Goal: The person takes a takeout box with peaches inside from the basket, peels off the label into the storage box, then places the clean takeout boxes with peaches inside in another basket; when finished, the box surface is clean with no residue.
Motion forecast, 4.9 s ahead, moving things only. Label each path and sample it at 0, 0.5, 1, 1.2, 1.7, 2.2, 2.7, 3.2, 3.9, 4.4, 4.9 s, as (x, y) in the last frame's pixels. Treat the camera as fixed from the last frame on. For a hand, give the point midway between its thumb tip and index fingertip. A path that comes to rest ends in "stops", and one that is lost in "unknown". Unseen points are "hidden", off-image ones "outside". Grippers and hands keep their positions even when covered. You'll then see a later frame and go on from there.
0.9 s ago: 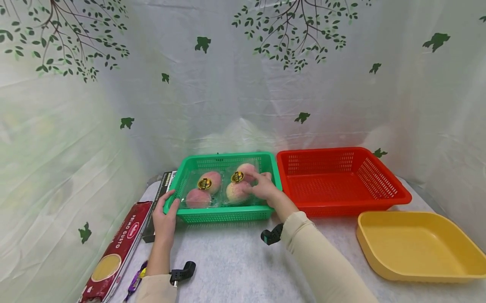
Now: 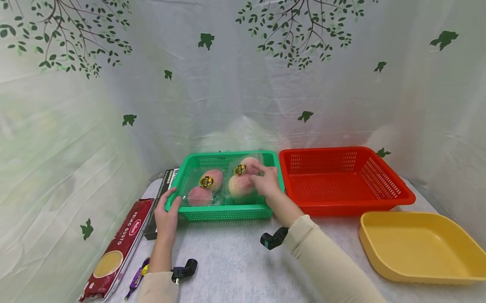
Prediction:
clear plastic box of yellow-pink peaches: (245, 177) (253, 169) (262, 177) (269, 183) (281, 213) (288, 243) (290, 250) stops
round black and gold label: (240, 170) (251, 159) (263, 166) (270, 172) (284, 204) (289, 235) (290, 245) (292, 241) stops
left hand: (171, 192) (170, 191) (170, 192) (170, 193) (170, 192) (170, 192) (170, 191) (169, 192) (215, 194) (249, 226) (260, 234)
right hand: (245, 170) (259, 162) (276, 170) (284, 175) (300, 198) (301, 216) (295, 220) (293, 218) (294, 219) (286, 227) (280, 236)

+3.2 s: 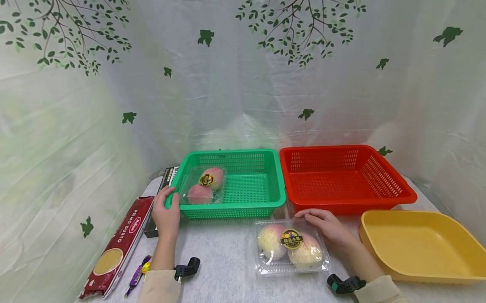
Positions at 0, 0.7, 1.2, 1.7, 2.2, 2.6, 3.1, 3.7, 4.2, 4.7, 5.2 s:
round black and gold label: (292, 239) (291, 239) (291, 239) (291, 238) (290, 238) (290, 238) (290, 239) (301, 228) (343, 206) (372, 215) (381, 227)
left hand: (169, 190) (215, 192) (249, 225) (260, 233) stops
right hand: (293, 217) (294, 218) (286, 225) (279, 234) (279, 235) (280, 238) (281, 235) (294, 221) (338, 200) (364, 209) (373, 221)

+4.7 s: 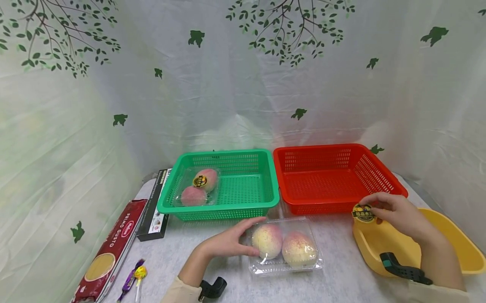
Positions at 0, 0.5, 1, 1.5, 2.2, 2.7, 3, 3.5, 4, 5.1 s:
clear plastic box of yellow-pink peaches: (284, 246) (284, 246) hidden hidden (286, 246) (289, 247) (289, 257) (295, 258) (316, 219) (324, 177)
round black and gold label: (364, 213) (373, 224) (370, 230) stops
right hand: (356, 207) (365, 219) (365, 224) (364, 220) (372, 181) (375, 183) stops

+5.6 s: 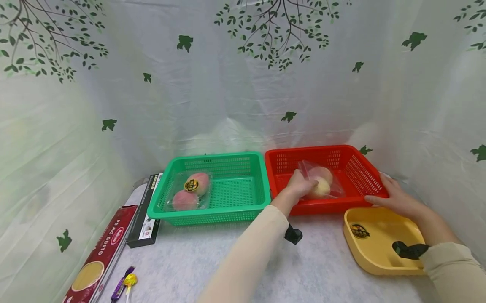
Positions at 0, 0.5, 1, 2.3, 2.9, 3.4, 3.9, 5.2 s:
clear plastic box of yellow-pink peaches: (320, 180) (327, 181) stops
left hand: (303, 176) (309, 187) (312, 185) (232, 189) (177, 188) (158, 192) (156, 196) (157, 198)
right hand: (365, 183) (365, 184) (364, 184) (364, 185) (350, 177) (289, 171) (235, 178) (194, 194)

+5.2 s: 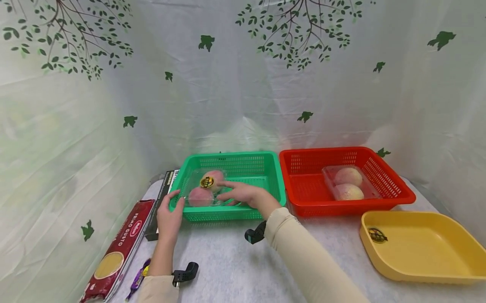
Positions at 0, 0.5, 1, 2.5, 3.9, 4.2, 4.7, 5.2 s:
clear plastic box of pink peaches: (206, 188) (209, 187) (221, 185) (242, 185) (287, 258) (290, 256) stops
round black and gold label: (207, 182) (209, 182) (217, 180) (246, 174) (287, 247) (290, 245) stops
left hand: (174, 193) (174, 194) (174, 194) (174, 194) (174, 194) (174, 193) (174, 189) (226, 198)
right hand: (210, 191) (214, 189) (222, 182) (258, 177) (296, 231) (296, 227) (294, 225) (292, 225)

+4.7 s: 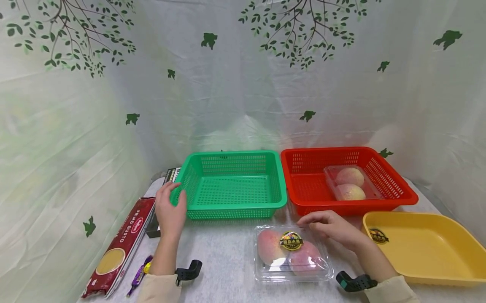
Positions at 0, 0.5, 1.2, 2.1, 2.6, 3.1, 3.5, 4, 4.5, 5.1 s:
round black and gold label: (291, 241) (291, 241) (291, 239) (291, 242) (321, 224) (366, 213) (391, 223) (400, 236) (402, 232) (398, 236)
left hand: (176, 187) (227, 197) (263, 240) stops
right hand: (295, 224) (293, 225) (281, 235) (282, 233) (311, 215) (356, 209) (379, 221) (390, 234) (387, 233) (386, 232)

